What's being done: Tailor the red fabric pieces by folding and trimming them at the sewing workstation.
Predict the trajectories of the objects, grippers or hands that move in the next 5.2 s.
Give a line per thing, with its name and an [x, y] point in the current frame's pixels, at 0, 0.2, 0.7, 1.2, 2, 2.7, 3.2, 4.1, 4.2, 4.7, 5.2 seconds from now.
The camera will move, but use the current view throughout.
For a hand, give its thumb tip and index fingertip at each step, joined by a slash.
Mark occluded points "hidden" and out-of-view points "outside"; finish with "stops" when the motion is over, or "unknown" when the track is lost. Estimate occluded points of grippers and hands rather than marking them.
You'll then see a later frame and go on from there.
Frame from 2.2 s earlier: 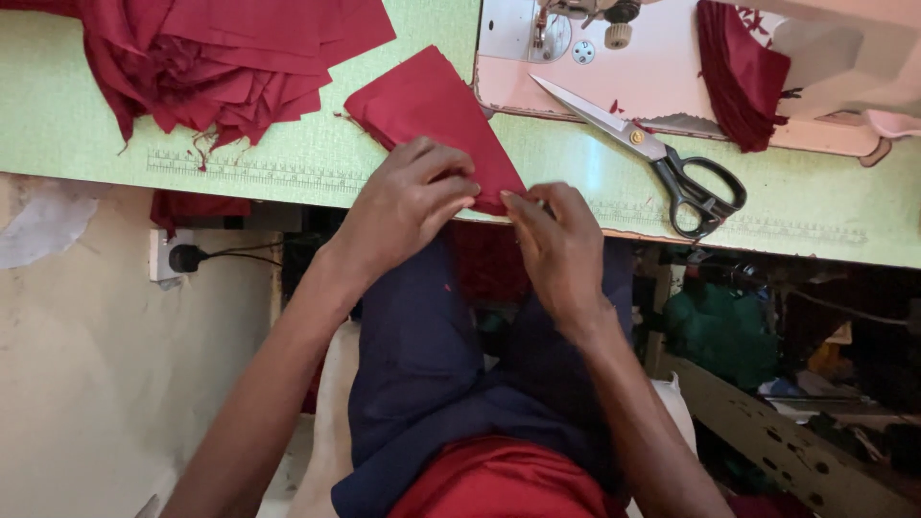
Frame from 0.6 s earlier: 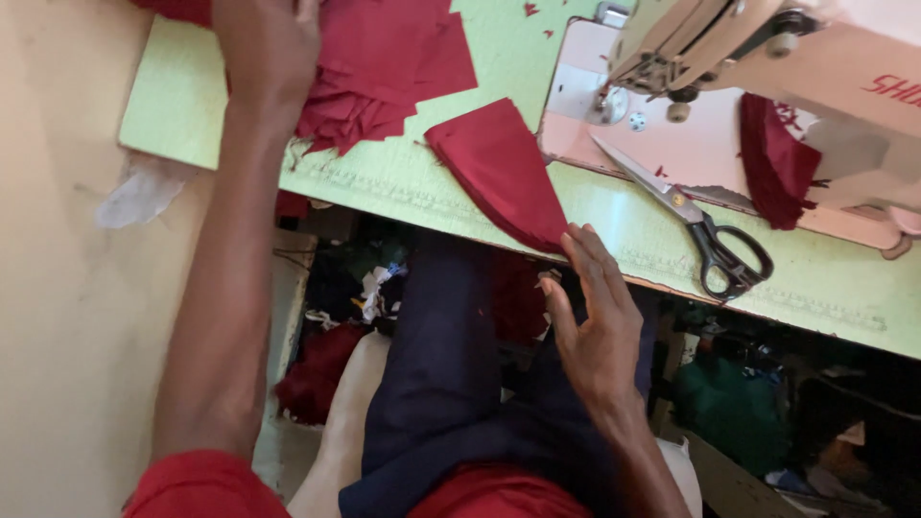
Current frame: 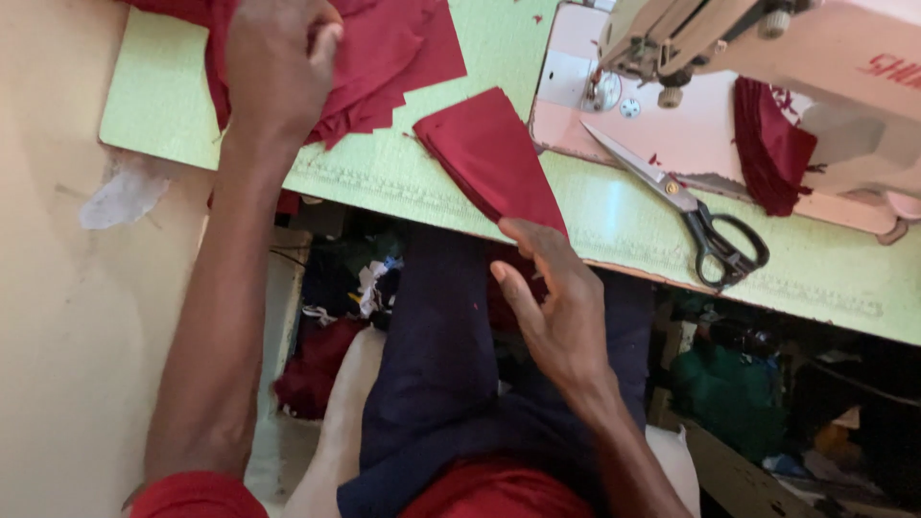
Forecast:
red fabric piece: [367, 50] [358, 47] [342, 54] [522, 261] [520, 286] [530, 278] [513, 248] [522, 146] [542, 160] [497, 158] [497, 158]
left hand: [330, 21]/[337, 36] [323, 17]/[327, 30] [352, 4]/[349, 20] [488, 279]/[478, 255] [509, 250]/[500, 244] [491, 222]/[528, 191] [454, 225]/[456, 233] [486, 130]/[474, 107] [530, 184]/[517, 143] [492, 145]/[475, 90] [364, 85]/[345, 63]
right hand: [499, 265]/[503, 227] [494, 270]/[498, 230] [495, 274]/[496, 236] [513, 208]/[496, 203] [518, 257]/[508, 269] [518, 257]/[521, 250] [554, 300]/[563, 287] [547, 217]/[551, 237] [547, 218]/[554, 237] [532, 275]/[538, 222] [532, 275]/[542, 220]

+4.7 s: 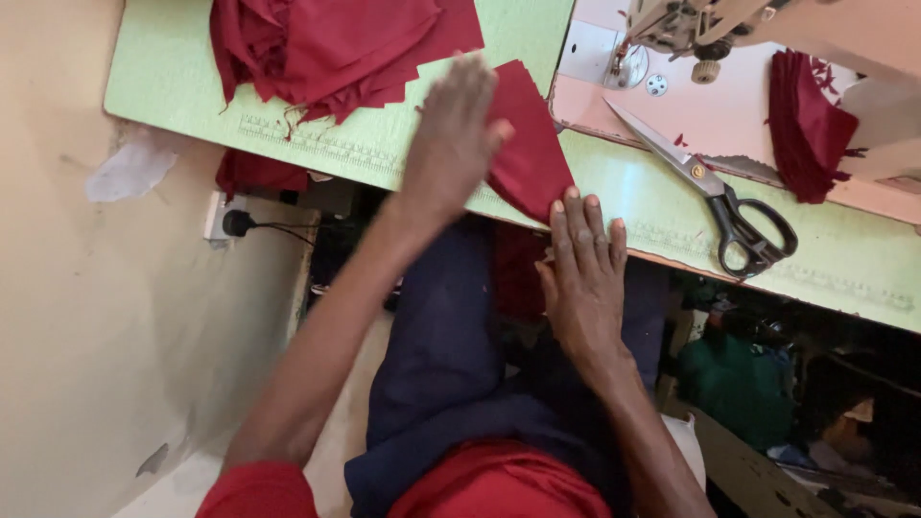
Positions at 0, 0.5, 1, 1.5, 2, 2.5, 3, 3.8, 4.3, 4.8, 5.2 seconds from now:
red fabric piece: hidden [390, 23] [388, 29] [368, 18] [465, 205] [518, 237] [519, 132] [500, 122] stops
red fabric piece: hidden hidden hidden hidden hidden hidden hidden [349, 21] [372, 29] [458, 235] [492, 240]
left hand: [508, 124]/[492, 63] [375, 56]/[355, 31] [358, 50]/[351, 34] [335, 11]/[328, 18] [506, 283]/[498, 268] [515, 193]/[512, 185] [508, 80]/[481, 73] [552, 175]/[541, 97] [338, 21]/[326, 8] [476, 204]/[481, 199] [500, 218]/[504, 196]
right hand: [546, 261]/[554, 206] [546, 261]/[559, 204] [514, 257]/[535, 198] [514, 254]/[529, 207] [472, 209]/[469, 203] [538, 287]/[541, 284] [575, 193]/[566, 218] [570, 203]/[577, 216] [598, 204]/[606, 217] [463, 216]/[490, 183] [506, 227]/[521, 194]

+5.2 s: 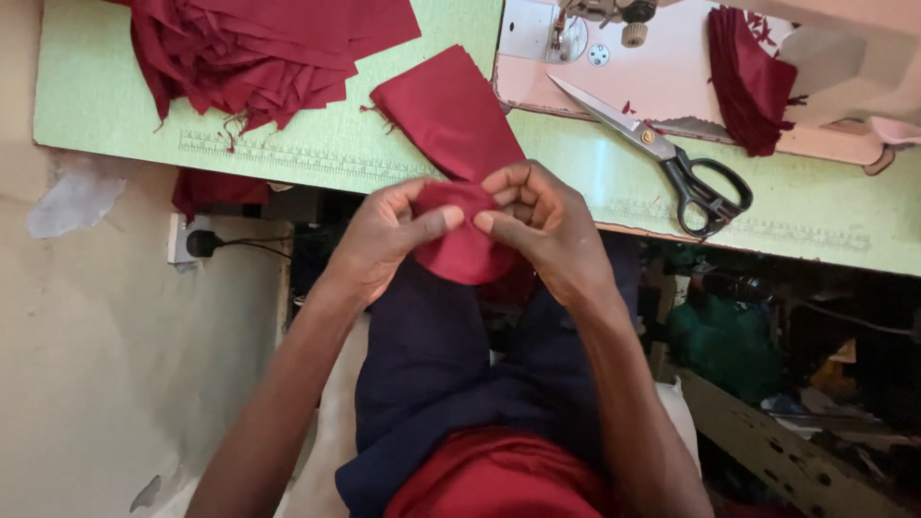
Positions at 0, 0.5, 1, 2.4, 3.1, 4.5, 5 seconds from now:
black-handled tailor's scissors: [662, 148] [662, 148] [662, 148] [567, 293] [568, 242] [540, 323] [518, 297]
stack of folded red fabric: [449, 115] [449, 115] [449, 115] [451, 111] [457, 115] [442, 151] [437, 164]
red fabric piece: [463, 237] [469, 208] [473, 133] hidden hidden hidden hidden
left hand: [469, 215]/[470, 191] [455, 172]/[459, 161] [461, 101]/[448, 93] [511, 183]/[511, 170] [486, 205]/[488, 186] [446, 219]/[450, 200] [450, 216]/[449, 205]
right hand: [477, 222]/[488, 187] [517, 266]/[519, 273] [530, 190]/[542, 213] [567, 355]/[574, 358] [561, 323]/[604, 285] [565, 387]/[560, 404] [538, 366]/[547, 370]

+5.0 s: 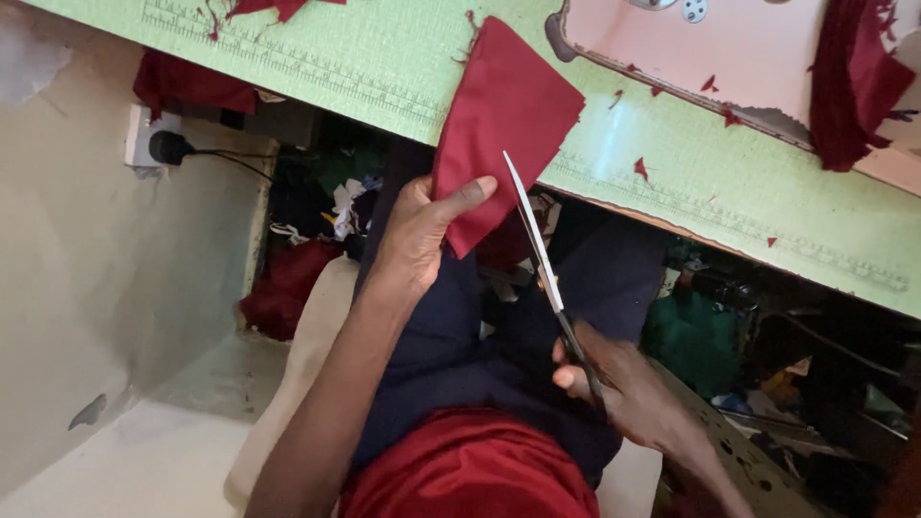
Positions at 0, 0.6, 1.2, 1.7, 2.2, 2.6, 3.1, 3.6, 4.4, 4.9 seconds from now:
black-handled tailor's scissors: [554, 295] [544, 281] [539, 278] [533, 284] [532, 285] [526, 274] [530, 277] [523, 267] [522, 263] [516, 256]
stack of folded red fabric: [504, 127] [510, 135] [520, 147] [529, 158] [540, 163] [530, 167] [529, 167] [523, 156] [530, 166] [523, 175]
left hand: [492, 187]/[491, 172] [498, 194]/[493, 191] [517, 192]/[502, 198] [509, 175]/[509, 181] [500, 185]/[506, 191] [506, 187]/[505, 188] [503, 186]/[499, 191] [499, 182]/[499, 186] [507, 196]/[505, 194] [501, 203]/[501, 199]
right hand: [556, 369]/[558, 368] [533, 338]/[562, 352] [520, 336]/[540, 336] [516, 354]/[525, 338] [510, 342]/[534, 357] [507, 334]/[519, 340] [528, 342]/[521, 343] [498, 323]/[516, 339] [493, 313]/[506, 329] [490, 310]/[509, 325]

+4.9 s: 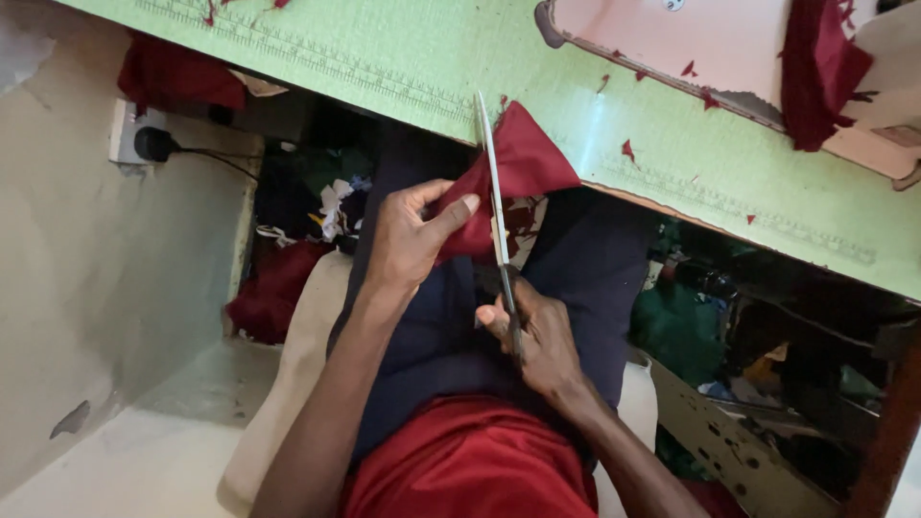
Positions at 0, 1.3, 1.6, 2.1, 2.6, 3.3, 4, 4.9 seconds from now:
black-handled tailor's scissors: [502, 252] outside stops
stack of folded red fabric: [507, 170] [743, 191] [858, 174] [886, 123] [894, 116] outside stops
red fabric piece: hidden hidden hidden hidden hidden hidden outside [688, 260]
left hand: [486, 200]/[485, 197] [660, 111]/[643, 111] [797, 111]/[758, 103] [776, 51]/[771, 80] [776, 111]/[824, 97] outside outside [505, 65]/[590, 114]
right hand: [478, 307]/[497, 322] [675, 195]/[677, 185] [782, 204]/[771, 199] [888, 151]/[904, 163] [797, 180]/[846, 145] [562, 140]/[558, 120] [567, 159]/[559, 155] [615, 191]/[589, 163]

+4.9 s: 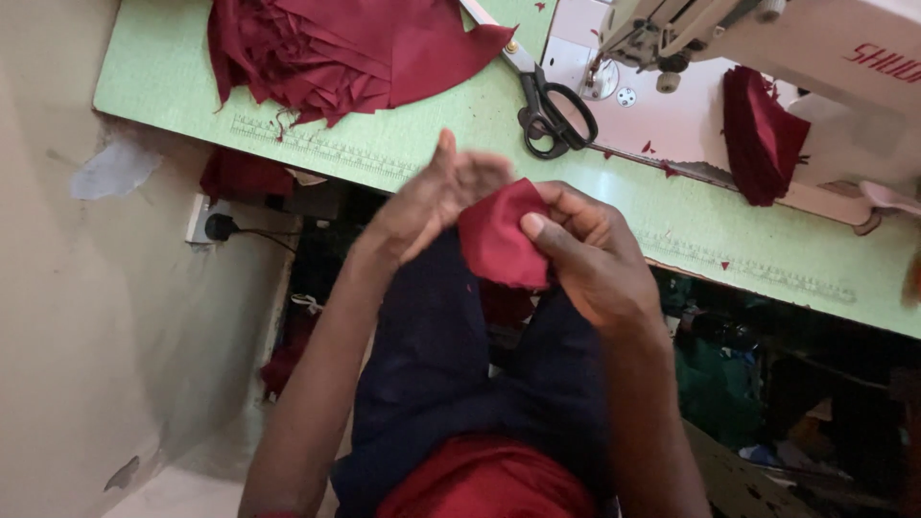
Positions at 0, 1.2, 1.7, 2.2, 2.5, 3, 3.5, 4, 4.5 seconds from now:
red fabric piece: [504, 237] [458, 147] [474, 162] stops
red fabric piece: [432, 46] [432, 46] [432, 46] [437, 47] [501, 140] [497, 253] [498, 250] [441, 285] [427, 292]
left hand: [433, 137]/[511, 168] [534, 202]/[514, 131] [529, 194]/[502, 128] [403, 68]/[397, 71] [479, 121]/[478, 113] [469, 246]/[468, 218] [497, 241]/[504, 222] [410, 271]/[422, 228] [415, 262]/[407, 256]
right hand: [525, 220]/[507, 201] [546, 223]/[565, 231] [527, 242]/[533, 216] [556, 217]/[556, 203] [551, 151]/[556, 102] [518, 257]/[537, 248] [513, 285]/[522, 248] [475, 329]/[481, 318] [454, 336]/[455, 330]

